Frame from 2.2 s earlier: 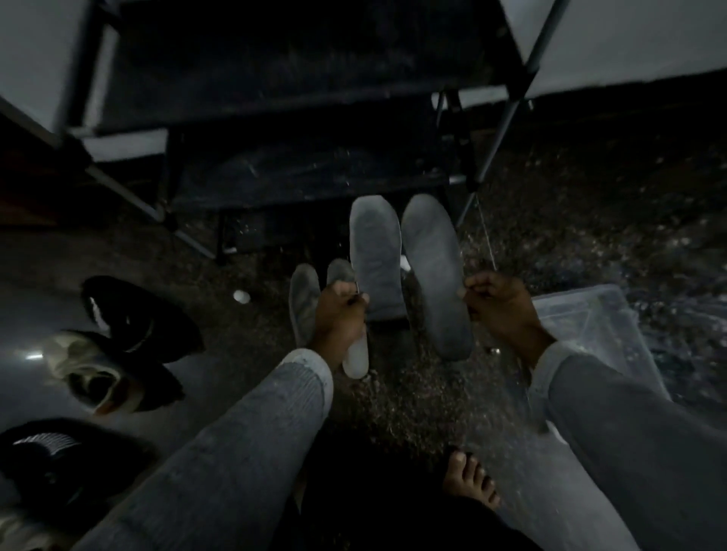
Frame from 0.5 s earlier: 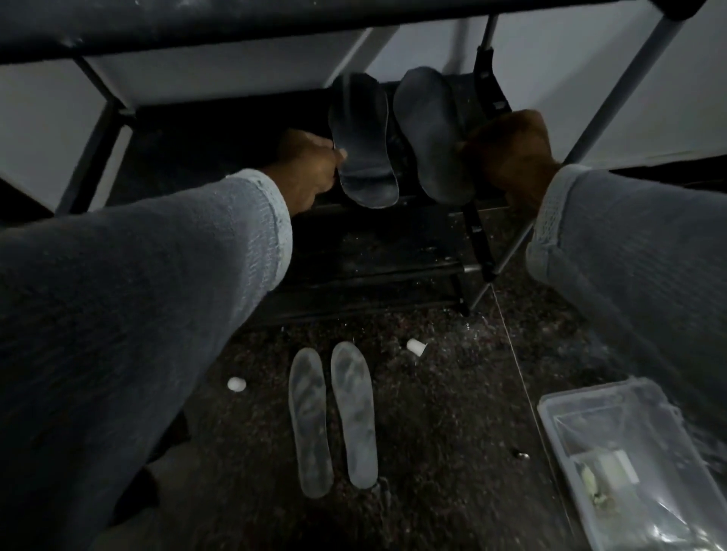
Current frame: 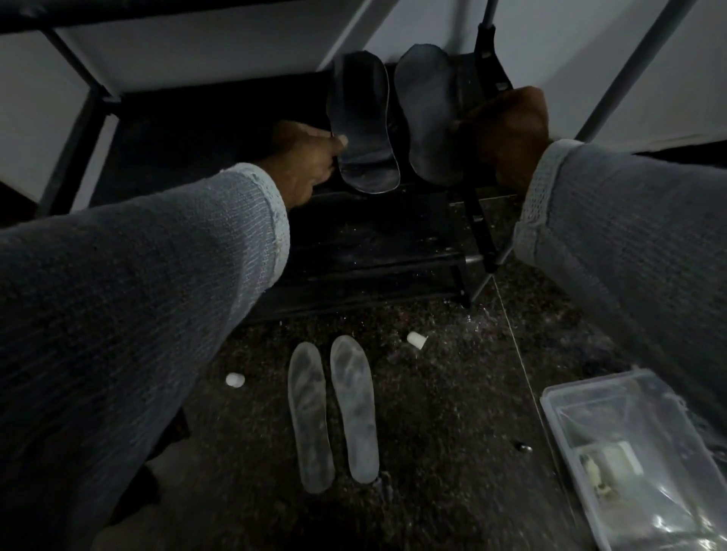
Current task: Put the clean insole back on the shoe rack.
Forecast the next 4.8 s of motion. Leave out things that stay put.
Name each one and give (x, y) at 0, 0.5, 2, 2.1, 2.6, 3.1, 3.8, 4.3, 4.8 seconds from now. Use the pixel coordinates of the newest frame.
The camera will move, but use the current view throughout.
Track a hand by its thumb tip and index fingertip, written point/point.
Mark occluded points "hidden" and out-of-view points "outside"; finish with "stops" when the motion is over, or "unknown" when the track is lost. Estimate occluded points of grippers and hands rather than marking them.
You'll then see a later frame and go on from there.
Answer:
dark insole with creased heel: (362, 123) (362, 122) hidden hidden hidden hidden (294, 87) stops
stained light grey insole: (309, 417) (309, 417) (309, 417) (309, 417) (299, 402) (289, 389) (178, 339) (160, 320) (225, 167)
stained light grey insole: (356, 409) (356, 409) (356, 409) (356, 409) (352, 403) (332, 403) (222, 331) (240, 268) (262, 147)
left hand: (345, 139)/(339, 143) (346, 122)/(332, 138) unknown

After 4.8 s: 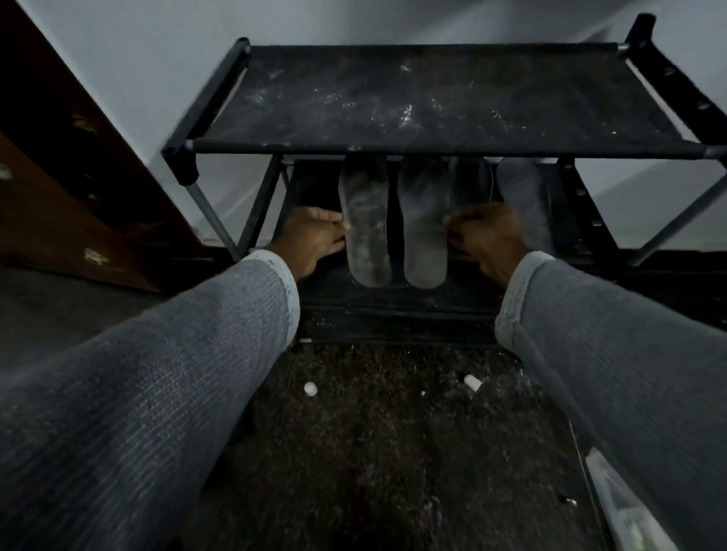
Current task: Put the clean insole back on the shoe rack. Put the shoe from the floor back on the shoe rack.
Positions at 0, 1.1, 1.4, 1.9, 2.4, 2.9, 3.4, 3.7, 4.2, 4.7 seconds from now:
stained light grey insole: (367, 222) (368, 205) (368, 203) (369, 202) (370, 200) (369, 200) (369, 200) (370, 200) (369, 206) (369, 206)
stained light grey insole: (425, 222) (417, 207) stops
left hand: (350, 226)/(345, 221) (355, 217)/(346, 221) (355, 215)/(345, 218) (357, 215)/(344, 218) (355, 213)/(345, 219) (357, 212)/(344, 219) (356, 214)/(346, 221) (353, 209)/(342, 217) (331, 228)/(330, 238) (274, 283)/(278, 286)
right hand: (442, 220)/(442, 226) (427, 216)/(442, 221) unknown

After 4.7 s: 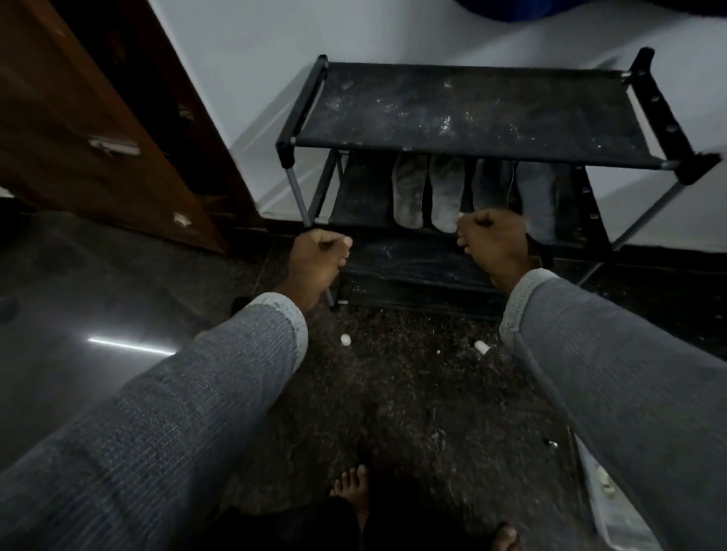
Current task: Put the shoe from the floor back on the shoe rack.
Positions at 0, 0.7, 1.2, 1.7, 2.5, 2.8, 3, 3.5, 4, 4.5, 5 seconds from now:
black shoe with white stripes: hidden (145, 428) (145, 428) (145, 428) (153, 424) (152, 425) (153, 425) (162, 426) (154, 422) (144, 360) (250, 332)
black shoe with white stripes: (270, 344) (270, 344) (270, 344) (270, 344) (258, 345) (275, 375) (274, 377) (263, 377) (253, 375) stops
left hand: (346, 238)/(346, 242) (208, 381)/(208, 383) (201, 399)/(196, 399) (233, 409)/(229, 407) (214, 428)/(210, 425) (215, 433)/(211, 427) (216, 438)/(211, 435) (211, 449)/(199, 446) (170, 444)/(165, 433) (165, 370)/(172, 362) (272, 373)/(266, 357)
right hand: (458, 213)/(455, 228) (306, 308)/(310, 320) (264, 340)/(271, 346) (263, 373)/(271, 369) (269, 375)/(268, 367) (291, 408)/(286, 406) (294, 415)/(287, 408) (269, 416)/(275, 403) (221, 426)/(215, 405) (191, 366)/(178, 348) (293, 343)/(293, 333)

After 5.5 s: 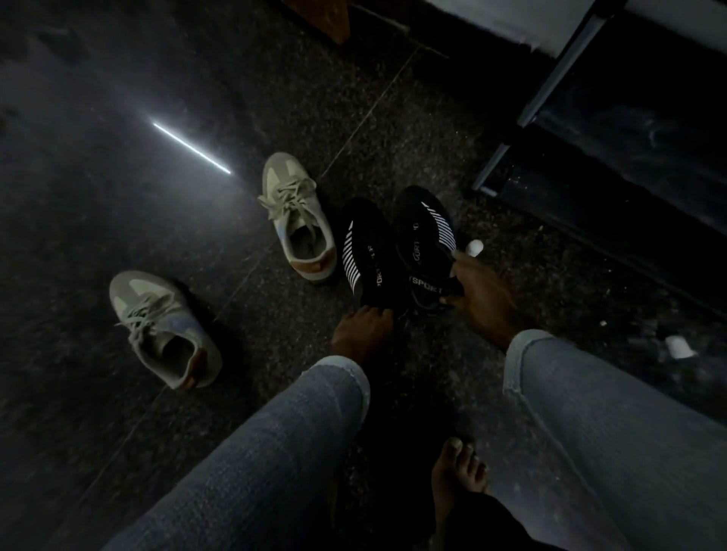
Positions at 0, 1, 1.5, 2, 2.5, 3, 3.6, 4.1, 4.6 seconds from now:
black shoe with white stripes: (427, 248) (427, 265) (433, 274) (497, 129) hidden hidden outside outside outside
black shoe with white stripes: (367, 259) (367, 274) (366, 228) (364, 94) hidden hidden hidden hidden outside
left hand: (392, 336)/(387, 311) (366, 329)/(365, 325) unknown
right hand: (450, 298)/(450, 274) (425, 334)/(419, 323) (430, 324)/(424, 318) (564, 241)/(530, 235) unknown

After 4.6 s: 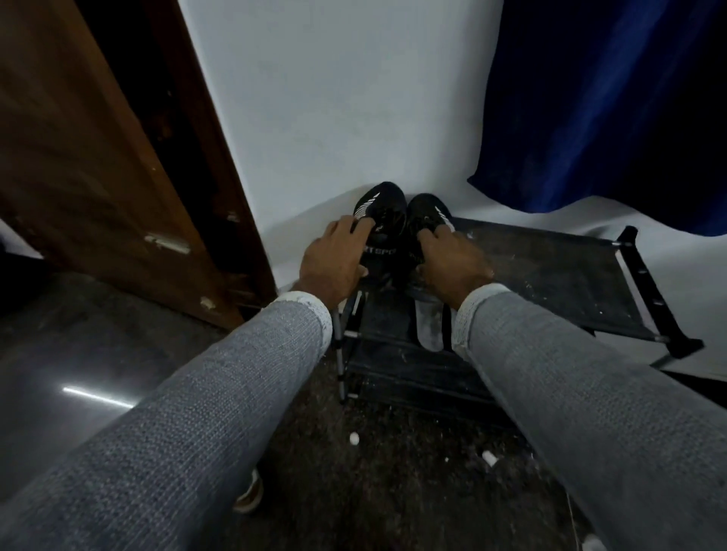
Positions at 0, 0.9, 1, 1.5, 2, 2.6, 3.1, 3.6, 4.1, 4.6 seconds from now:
beige lace-up sneaker: (249, 493) (249, 493) (249, 493) (249, 493) (204, 478) (217, 500) (208, 507) (202, 519) stops
left hand: (363, 271)/(369, 222) (170, 498)/(162, 448) (155, 525)/(147, 477) outside outside outside outside outside outside outside
right hand: (424, 265)/(425, 240) (226, 441)/(229, 409) (212, 466)/(212, 436) (210, 535)/(212, 511) (223, 533)/(222, 507) (247, 545)/(246, 527) (243, 547)/(244, 531) outside outside outside

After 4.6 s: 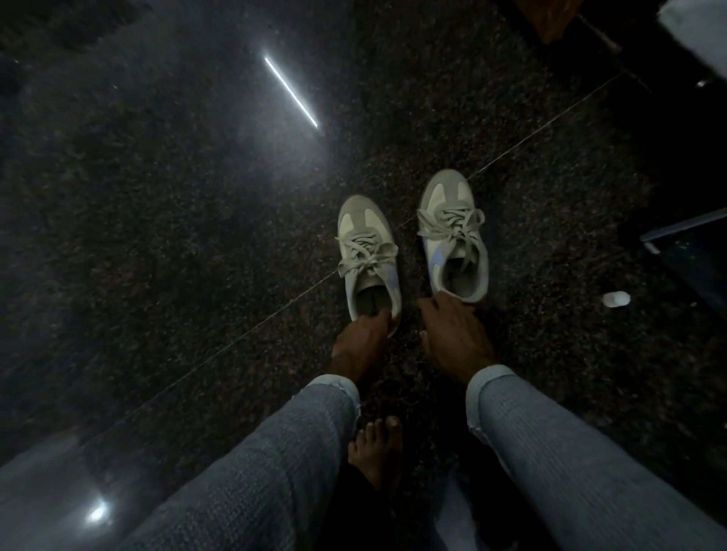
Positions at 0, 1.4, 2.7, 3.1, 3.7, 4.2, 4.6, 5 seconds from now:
beige lace-up sneaker: (368, 261) outside outside outside hidden hidden hidden hidden
beige lace-up sneaker: (453, 235) (453, 235) (473, 256) (470, 253) (545, 228) hidden hidden hidden
left hand: (385, 335)/(386, 311) (422, 294)/(423, 267) (467, 335)/(459, 322) (463, 330)/(458, 317) (537, 316)/(526, 297) outside unknown
right hand: (423, 328)/(419, 305) (498, 253)/(489, 252) (507, 340)/(506, 315) (514, 332)/(508, 317) (578, 309)/(571, 297) outside unknown

